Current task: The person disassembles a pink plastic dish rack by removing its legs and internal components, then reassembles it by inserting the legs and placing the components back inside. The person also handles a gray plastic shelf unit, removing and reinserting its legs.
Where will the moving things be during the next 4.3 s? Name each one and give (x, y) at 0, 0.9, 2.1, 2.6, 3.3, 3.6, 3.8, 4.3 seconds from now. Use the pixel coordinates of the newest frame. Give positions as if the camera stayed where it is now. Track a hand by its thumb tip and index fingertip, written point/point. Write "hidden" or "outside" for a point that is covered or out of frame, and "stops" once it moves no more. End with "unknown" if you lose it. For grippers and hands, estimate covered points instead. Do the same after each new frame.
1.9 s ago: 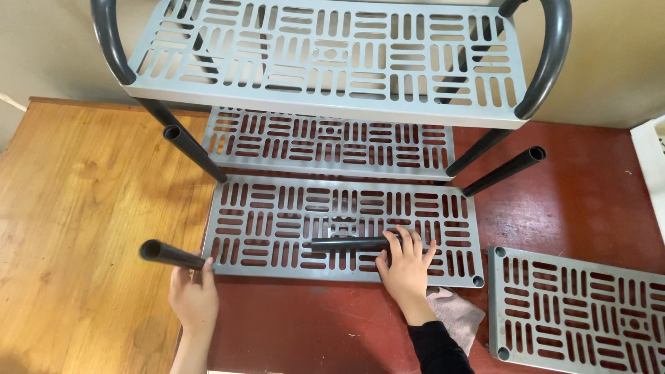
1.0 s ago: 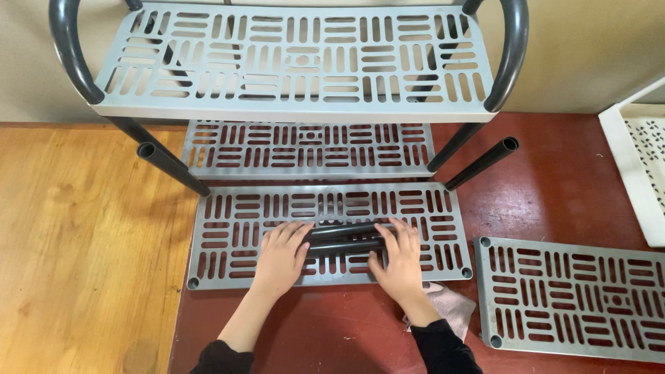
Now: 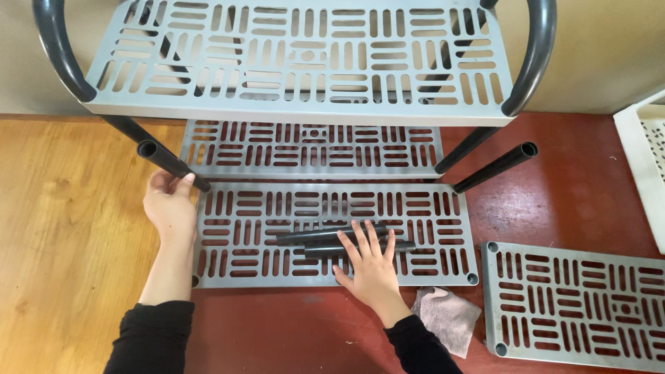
gray perforated shelf panel: (332, 234) (332, 234) (332, 234) (332, 234) (332, 229) (328, 231) (330, 233) (420, 254)
black plastic tube leg: (359, 249) (359, 249) (359, 249) (359, 249) (359, 245) (354, 246) (360, 247) (452, 271)
black plastic tube leg: (331, 236) (331, 236) (331, 236) (331, 236) (333, 233) (329, 233) (333, 236) (424, 257)
black plastic tube leg: (173, 166) (329, 226) (337, 228) (337, 228) (328, 222) (325, 222) (327, 224) (420, 244)
black plastic tube leg: (496, 168) (496, 168) (503, 176) (369, 214) (346, 210) (342, 210) (346, 211) (446, 230)
left hand: (189, 175)/(178, 168) (338, 240)/(335, 218) (384, 268)/(372, 232) (344, 258)/(337, 235) (207, 238)/(183, 229) (202, 238)/(195, 238) (199, 246)/(192, 243) (279, 262)/(271, 249)
right hand: (335, 268)/(341, 231) (426, 233)/(436, 220) (459, 191)/(465, 191) (395, 218)/(391, 202) (451, 227)/(471, 206) (450, 229)/(471, 217) (459, 229)/(480, 215) (555, 260)/(574, 250)

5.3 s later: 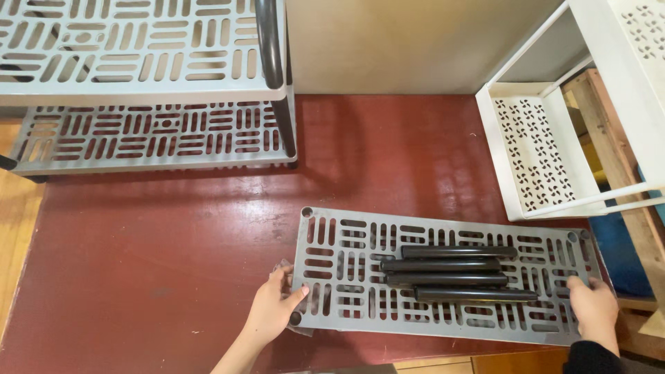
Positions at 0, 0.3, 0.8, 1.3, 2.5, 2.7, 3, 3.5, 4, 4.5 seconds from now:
gray perforated shelf panel: (439, 275) (440, 275) (437, 274) (386, 267) (425, 278) stops
black plastic tube leg: (475, 295) (473, 294) (468, 292) (412, 285) (458, 297) stops
black plastic tube leg: (446, 279) (446, 279) (442, 277) (387, 271) (431, 283) stops
black plastic tube leg: (439, 266) (440, 266) (435, 263) (383, 257) (425, 269) stops
black plastic tube leg: (458, 252) (458, 252) (454, 250) (402, 244) (442, 255) (443, 255) (439, 249) (440, 252) stops
left hand: (304, 289)/(296, 269) (305, 289)/(299, 270) (299, 282)/(293, 262) (242, 274)/(237, 257) (290, 299)/(279, 277) stops
right hand: (572, 276)/(581, 278) (569, 277)/(591, 275) (563, 277)/(585, 275) (514, 273)/(533, 267) (561, 275)/(569, 270) (562, 275)/(568, 270) (560, 272)/(563, 263) (559, 273)/(564, 261) (557, 273)/(565, 263) (557, 278)/(566, 268)

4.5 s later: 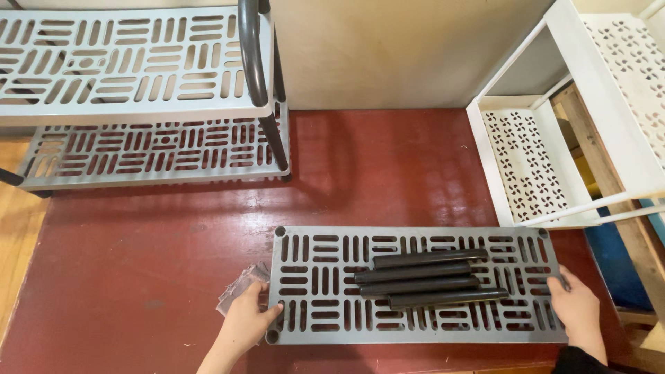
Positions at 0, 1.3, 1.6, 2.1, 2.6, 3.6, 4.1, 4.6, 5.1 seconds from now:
gray perforated shelf panel: (414, 284) (414, 285) (412, 286) (407, 280) (354, 267) (169, 244) (166, 235) (164, 235) (176, 248)
gray perforated shelf panel: hidden hidden hidden (402, 301) (290, 311) outside outside outside outside
black plastic tube leg: (447, 298) (445, 300) (443, 302) (440, 297) (388, 281) (200, 253) (194, 246) (192, 245) (205, 255)
black plastic tube leg: (419, 286) (417, 288) (415, 289) (412, 284) (360, 270) (171, 245) (167, 239) (165, 238) (178, 249)
black plastic tube leg: (414, 272) (412, 274) (410, 275) (407, 270) (353, 256) (165, 234) (162, 226) (160, 226) (172, 237)
black plastic tube leg: (429, 258) (427, 260) (426, 262) (424, 255) (371, 238) (182, 215) (180, 209) (178, 207) (190, 218)
left hand: (279, 304)/(271, 289) (276, 303)/(267, 290) (276, 301)/(263, 288) (264, 302)/(258, 267) (202, 305)/(205, 273) (18, 299)/(13, 270) (29, 286)/(20, 257) (16, 265)/(23, 256) (21, 279)/(42, 284)
right hand: (550, 278)/(560, 267) (546, 281)/(550, 284) (558, 274)/(555, 292) (554, 271)/(549, 284) (506, 251)/(500, 255) (301, 224)/(317, 225) (293, 219)/(313, 214) (290, 221)/(310, 216) (305, 235)/(323, 239)

